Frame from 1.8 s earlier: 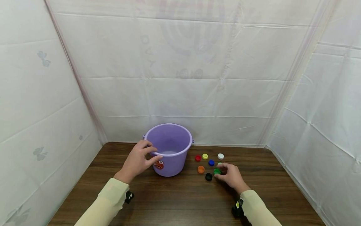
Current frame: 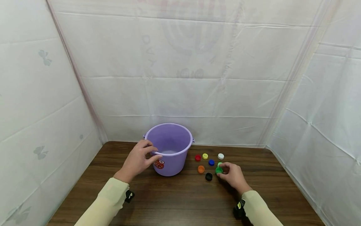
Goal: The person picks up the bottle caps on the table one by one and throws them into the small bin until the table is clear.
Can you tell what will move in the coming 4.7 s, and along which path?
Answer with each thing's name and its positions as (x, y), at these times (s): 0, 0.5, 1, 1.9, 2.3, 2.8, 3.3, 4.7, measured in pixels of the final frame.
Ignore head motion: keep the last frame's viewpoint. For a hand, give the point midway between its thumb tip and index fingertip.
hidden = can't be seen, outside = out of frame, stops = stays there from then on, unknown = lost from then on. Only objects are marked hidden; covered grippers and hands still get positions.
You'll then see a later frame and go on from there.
dark green bottle cap: (219, 170) (220, 168) (219, 166) (213, 160) (210, 156) (208, 150) (205, 145) (191, 136)
right hand: (214, 172) (215, 170) (214, 167) (208, 161) (205, 157) (202, 151) (200, 147) (185, 137)

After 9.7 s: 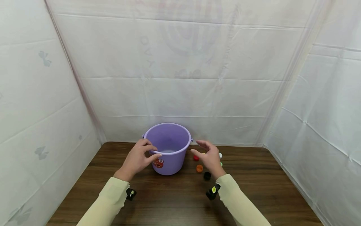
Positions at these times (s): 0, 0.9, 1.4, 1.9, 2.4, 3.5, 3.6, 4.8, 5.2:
right hand: (189, 146) (196, 161) (200, 166) (202, 171) (203, 173) (202, 176) (202, 176) (203, 175) (203, 173)

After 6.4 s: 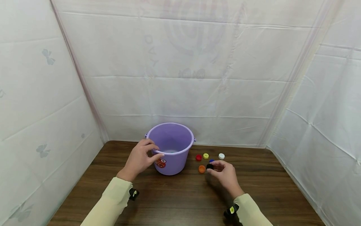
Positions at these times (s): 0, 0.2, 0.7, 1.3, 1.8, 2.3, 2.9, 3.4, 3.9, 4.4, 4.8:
black bottle cap: (210, 167) (209, 165) (210, 160) (209, 152) (206, 144) (201, 139) (191, 136) (185, 136) (180, 135) stops
right hand: (205, 168) (205, 166) (205, 161) (205, 152) (201, 145) (195, 140) (185, 136) (179, 137) (174, 136) unknown

